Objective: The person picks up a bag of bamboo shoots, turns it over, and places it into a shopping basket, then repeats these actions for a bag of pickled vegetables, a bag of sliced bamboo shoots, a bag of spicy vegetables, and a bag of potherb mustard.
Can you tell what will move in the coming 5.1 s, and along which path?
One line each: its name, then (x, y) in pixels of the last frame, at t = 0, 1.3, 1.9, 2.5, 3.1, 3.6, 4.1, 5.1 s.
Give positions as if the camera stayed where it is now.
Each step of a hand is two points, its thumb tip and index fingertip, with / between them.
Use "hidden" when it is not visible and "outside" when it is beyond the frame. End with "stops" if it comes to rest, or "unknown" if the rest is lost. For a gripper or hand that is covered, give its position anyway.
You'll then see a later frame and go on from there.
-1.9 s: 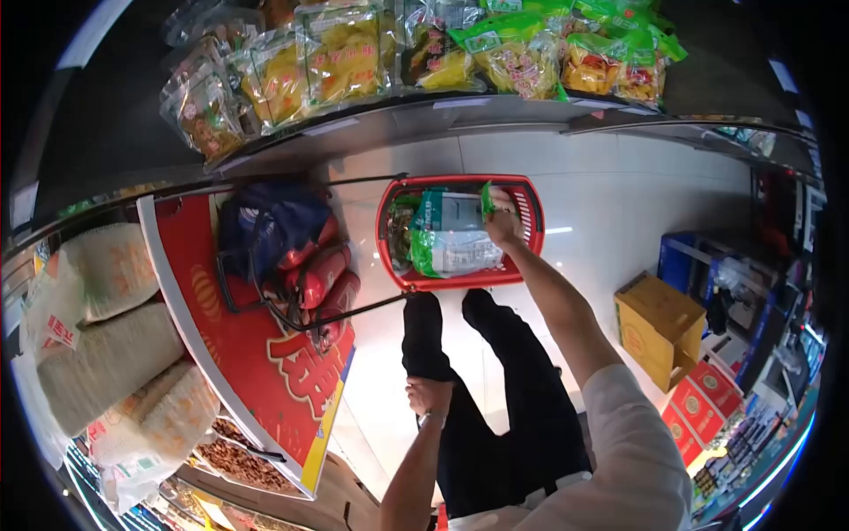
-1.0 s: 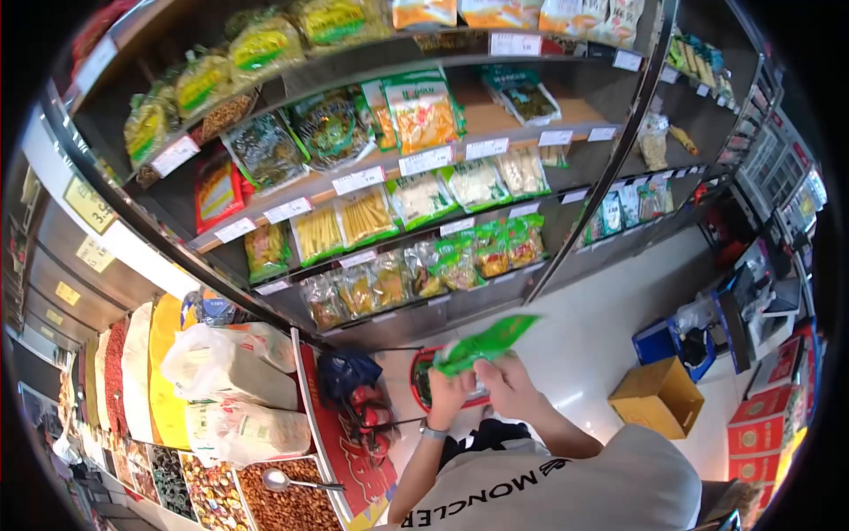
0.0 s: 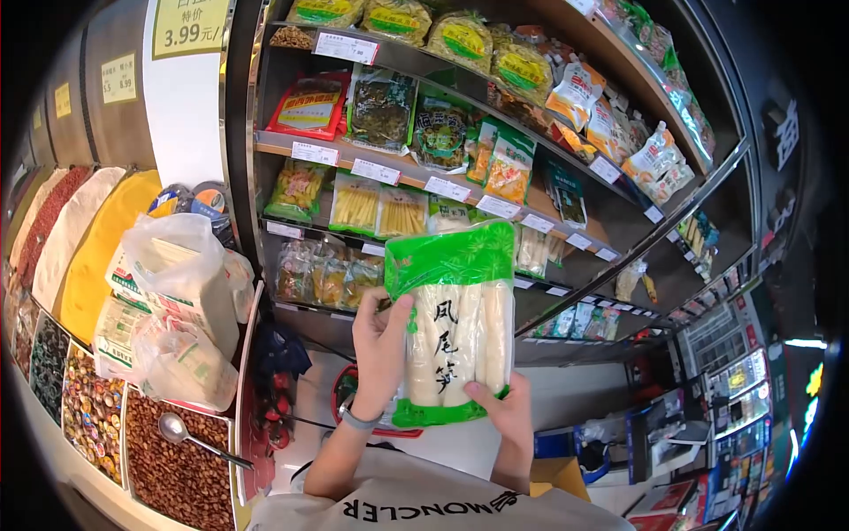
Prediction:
green and white bag of bamboo shoots: (451, 325) (461, 350) (473, 372) (519, 344) (507, 356) (495, 381) (544, 383) (561, 327)
left hand: (406, 299)/(410, 307) (447, 326)/(446, 305) (468, 343)/(468, 326) (500, 395)/(498, 374) (495, 379)/(492, 362) (549, 387)/(546, 399) (591, 378)/(602, 388) (569, 332)/(559, 322)
right hand: (468, 387)/(468, 369) (466, 402)/(465, 389) (478, 380)/(481, 366) (541, 360)/(545, 346) (542, 407)/(550, 400) (559, 448)/(563, 439) (576, 435)/(564, 424) (571, 382)/(569, 373)

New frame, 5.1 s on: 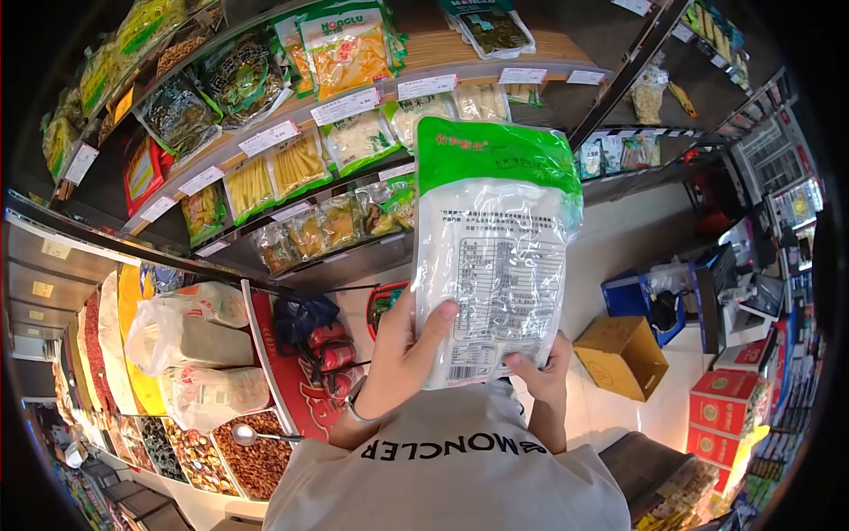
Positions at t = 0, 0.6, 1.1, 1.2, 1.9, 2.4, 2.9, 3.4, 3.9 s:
green and white bag of bamboo shoots: (491, 252) (478, 199) (559, 182) (560, 192) (534, 112) (544, 104) (536, 106) (529, 101) (529, 101)
left hand: (451, 308)/(448, 276) (455, 216)/(492, 188) (546, 171)/(569, 178) (534, 189)/(558, 194) (526, 95)/(516, 87) (546, 113)/(543, 88) (446, 374)/(444, 371) (457, 411)/(434, 407) (469, 411)/(447, 416)
right hand: (507, 356)/(507, 338) (524, 317)/(525, 270) (588, 244)/(582, 215) (580, 246)/(575, 223) (547, 98)/(548, 91) (546, 105)/(551, 93) (527, 121)/(527, 122) (487, 343)/(484, 341) (432, 318)/(432, 304)

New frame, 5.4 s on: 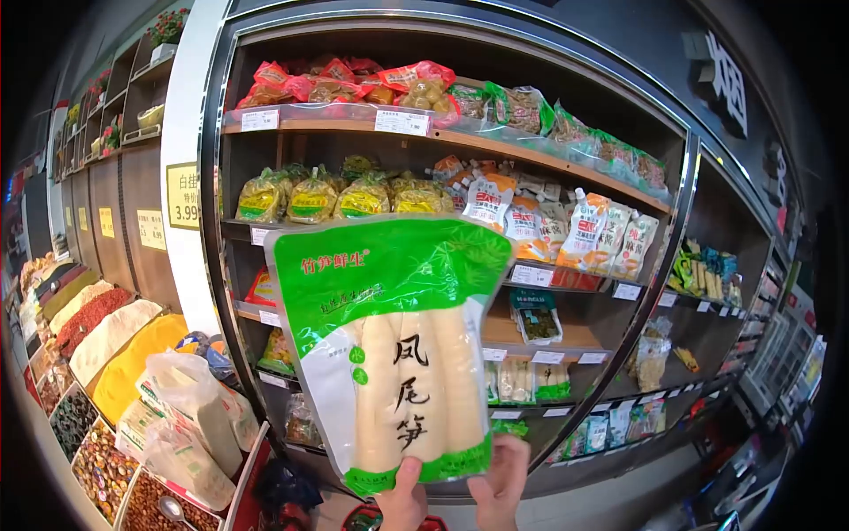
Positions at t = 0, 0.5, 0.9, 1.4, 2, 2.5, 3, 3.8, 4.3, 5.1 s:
green and white bag of bamboo shoots: (395, 352) (402, 393) (405, 408) (473, 448) (448, 489) (429, 496) (423, 495) (451, 504) (449, 500) (416, 476)
left hand: (409, 463)/(381, 428) (371, 507)/(384, 471) (381, 509)/(395, 481) outside/(418, 517) (386, 522)/(407, 511) outside/(428, 498) (381, 530)/(411, 524) outside/(423, 521) (398, 525)/(411, 505) (368, 519)/(402, 494)
right hand: (470, 472)/(495, 443) (455, 503)/(457, 489) (431, 530)/(445, 490) outside/(474, 513) outside outside outside/(495, 503) outside outside outside

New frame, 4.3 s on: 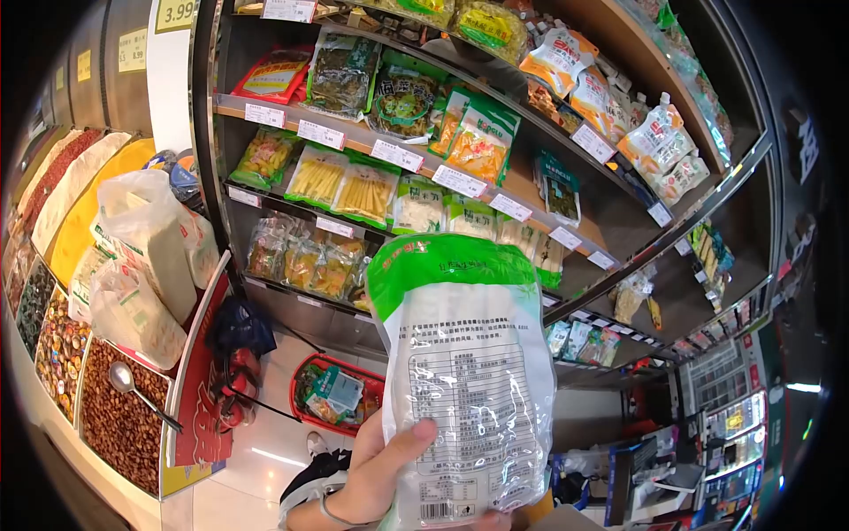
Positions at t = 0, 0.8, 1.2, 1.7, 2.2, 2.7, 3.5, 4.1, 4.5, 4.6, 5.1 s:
green and white bag of bamboo shoots: (464, 382) (448, 358) (437, 370) (524, 361) (440, 444) (496, 371) (569, 329) (578, 271) (565, 272) (565, 272) (570, 265)
left hand: (430, 429)/(434, 391) (365, 406)/(409, 367) (339, 429)/(379, 382) (482, 438)/(419, 340) (336, 434)/(455, 339) (472, 424)/(466, 350) (546, 366)/(536, 358) (551, 275)/(553, 260) (546, 274)/(545, 266) (548, 270)/(548, 263) (514, 340)/(524, 329)
right hand: (454, 493)/(484, 451) (468, 482)/(472, 456) (496, 481)/(493, 425) (446, 464)/(461, 416) (421, 508)/(408, 505) (485, 454)/(501, 429) (560, 391)/(555, 386) (564, 294)/(570, 277) (553, 285)/(553, 279) (551, 283)/(551, 278) (539, 338)/(542, 325)

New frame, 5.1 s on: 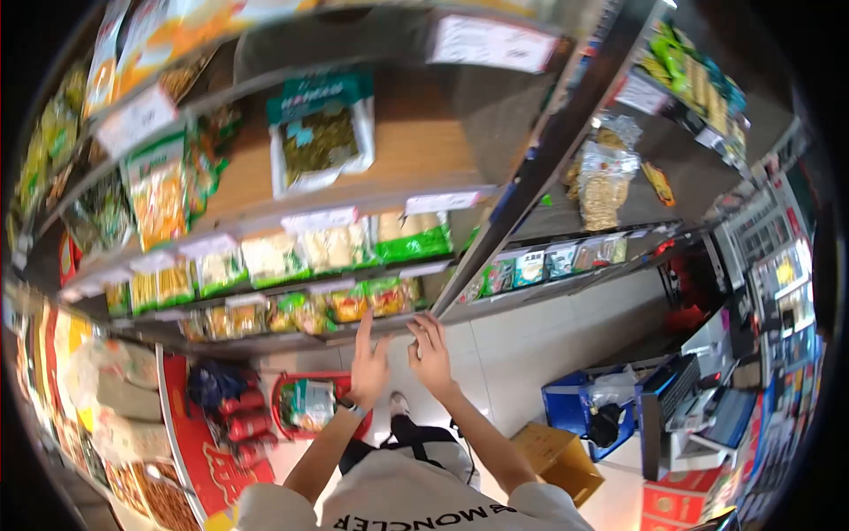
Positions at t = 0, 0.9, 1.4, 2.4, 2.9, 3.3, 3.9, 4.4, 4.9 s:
teal bag of potherb mustard: (312, 400) (312, 400) (312, 400) (322, 412) (247, 458) (200, 473) (177, 498) (190, 501) (215, 463)
left hand: (377, 356)/(386, 336) (366, 478)/(349, 493) (345, 476)/(332, 485) (331, 471)/(325, 472) (231, 464)/(242, 442) (198, 485)/(193, 470) outside/(156, 520) outside/(166, 518) outside/(152, 484)
right hand: (418, 340)/(413, 322) (364, 425)/(365, 420) (336, 412)/(329, 407) (312, 413)/(310, 410) (270, 481)/(267, 481) (243, 498)/(235, 501) (224, 507)/(220, 489) (255, 516)/(234, 479) (246, 510)/(221, 497)

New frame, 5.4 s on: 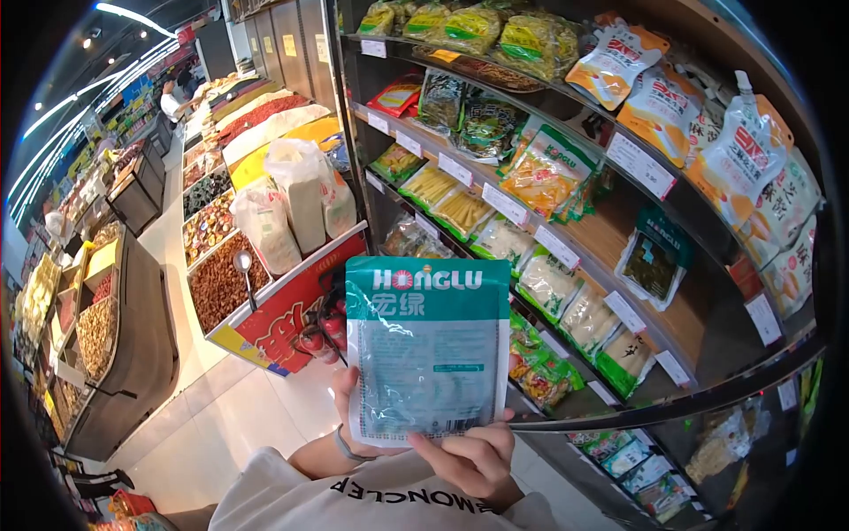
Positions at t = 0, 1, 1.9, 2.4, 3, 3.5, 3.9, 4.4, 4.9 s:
teal bag of potherb mustard: (427, 350) (492, 339) (611, 350) (658, 270) (669, 264) hidden hidden hidden hidden
left hand: (346, 375)/(421, 338) (468, 407)/(431, 314) (590, 360)/(594, 333) (634, 263)/(635, 245) (630, 279)/(650, 261) (388, 454)/(378, 436) (363, 449)/(339, 435) (349, 433)/(332, 420) (351, 414)/(346, 409)
right hand: (435, 449)/(416, 440) (507, 421)/(538, 380) (608, 396)/(619, 376) (663, 305)/(678, 302) (692, 298)/(690, 324) (450, 417)/(453, 430) (412, 402)/(413, 408) (396, 377)/(408, 381) (400, 378)/(404, 387)

